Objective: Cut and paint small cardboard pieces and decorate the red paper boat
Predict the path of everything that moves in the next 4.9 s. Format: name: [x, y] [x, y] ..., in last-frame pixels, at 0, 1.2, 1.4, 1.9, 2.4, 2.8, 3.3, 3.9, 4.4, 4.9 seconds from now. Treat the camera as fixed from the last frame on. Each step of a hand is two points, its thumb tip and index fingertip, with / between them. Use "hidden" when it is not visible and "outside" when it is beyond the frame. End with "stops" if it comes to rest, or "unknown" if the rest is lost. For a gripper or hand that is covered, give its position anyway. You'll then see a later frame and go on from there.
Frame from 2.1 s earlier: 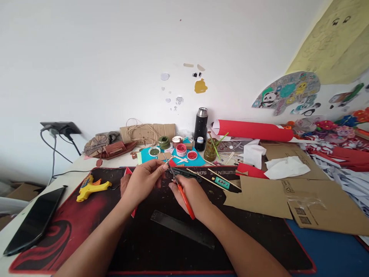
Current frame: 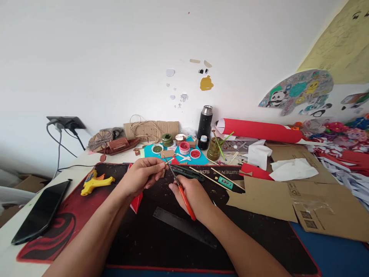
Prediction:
scissors with red and yellow handles: [180, 187] [181, 187] [181, 187] [181, 187] [181, 187] [182, 185] [182, 185] [181, 185] [176, 194] [175, 212]
thin wooden stick: [168, 162] [168, 165] [168, 166] [171, 164] [170, 164] [170, 160] [170, 162] [171, 161] [143, 143] [156, 150]
left hand: [169, 164]/[165, 171] [165, 167]/[167, 170] [166, 166]/[169, 170] [172, 163]/[163, 178] [171, 165]/[169, 175] [171, 162]/[168, 172] [169, 164]/[168, 171] [166, 164]/[167, 166] [141, 147]/[144, 148] [152, 154]/[155, 155]
right hand: [170, 186]/[175, 191] [169, 184]/[175, 192] [170, 184]/[174, 191] [171, 184]/[171, 187] [170, 186]/[171, 187] [168, 185]/[172, 189] [169, 184]/[174, 188] [168, 184]/[173, 190] [159, 197]/[167, 197] [171, 226]/[172, 208]

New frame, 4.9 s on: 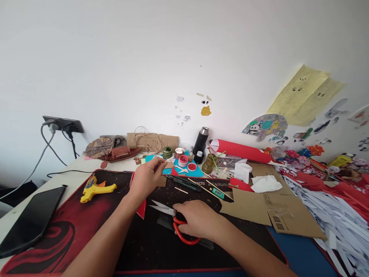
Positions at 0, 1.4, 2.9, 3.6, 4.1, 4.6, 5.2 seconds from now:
thin wooden stick: [168, 160] [177, 176] [180, 182] [180, 183] [171, 193] hidden hidden
left hand: [165, 163]/[166, 165] [174, 177]/[174, 178] [177, 182]/[172, 187] [176, 183]/[172, 188] [167, 193]/[162, 198] [169, 193]/[165, 197] [164, 198]/[163, 200]
right hand: [176, 230]/[175, 214] [181, 178]/[178, 179] [182, 182]/[181, 186] [182, 183]/[182, 187] [174, 193]/[174, 197] stops

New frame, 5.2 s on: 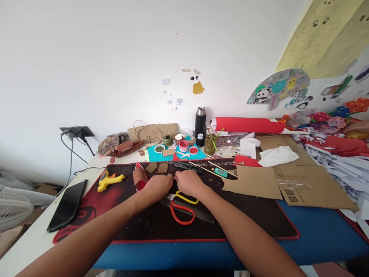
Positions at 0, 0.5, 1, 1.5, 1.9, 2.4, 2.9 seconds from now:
thin wooden stick: hidden [175, 174] [172, 164] [175, 165] [175, 165] [184, 154] [184, 155]
left hand: [167, 182]/[168, 184] [173, 176]/[171, 181] [176, 165]/[174, 171] [179, 165]/[176, 174] [181, 164]/[177, 172] [177, 180]/[177, 184] [173, 184]/[174, 183]
right hand: [175, 178]/[177, 179] [176, 173]/[176, 179] [175, 170]/[176, 177] [177, 162]/[180, 175] [176, 162]/[181, 178] [188, 151]/[186, 160] [183, 156]/[180, 161]

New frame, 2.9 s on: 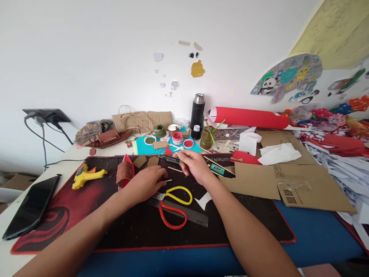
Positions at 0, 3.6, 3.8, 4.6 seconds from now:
wooden cotton swab: hidden [252, 144] [228, 146] [167, 157]
left hand: [165, 182]/[166, 181] [249, 148]/[245, 149] [225, 153]/[221, 153] [164, 156]/[167, 156]

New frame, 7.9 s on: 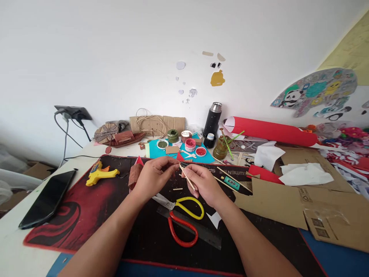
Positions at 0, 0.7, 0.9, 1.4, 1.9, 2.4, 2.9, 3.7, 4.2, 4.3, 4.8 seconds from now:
wooden cotton swab: [186, 175] [183, 169] [184, 169] [184, 167] [183, 167] [181, 170] [181, 169] [181, 169] [181, 169] [182, 168] [183, 165]
left hand: [180, 165]/[181, 165] [175, 168]/[176, 171] [176, 168]/[177, 170] [178, 166]/[181, 166] [177, 165]/[180, 165] [176, 168]/[177, 169] [176, 168]/[177, 168] [177, 167]/[178, 170] [178, 168]/[178, 169] [178, 168]/[178, 169] [182, 164]/[181, 165]

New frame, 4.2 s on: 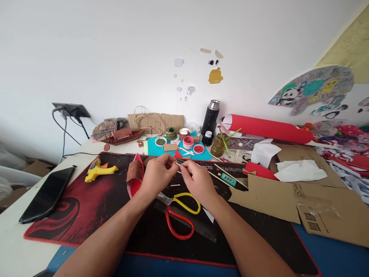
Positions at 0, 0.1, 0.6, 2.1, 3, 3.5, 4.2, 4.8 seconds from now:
left hand: [175, 165]/[176, 166] [175, 165]/[176, 165] [179, 161]/[178, 161] [176, 161]/[178, 165] [173, 163]/[173, 168] [175, 160]/[179, 158] [173, 162]/[177, 162] [176, 162]/[179, 159]

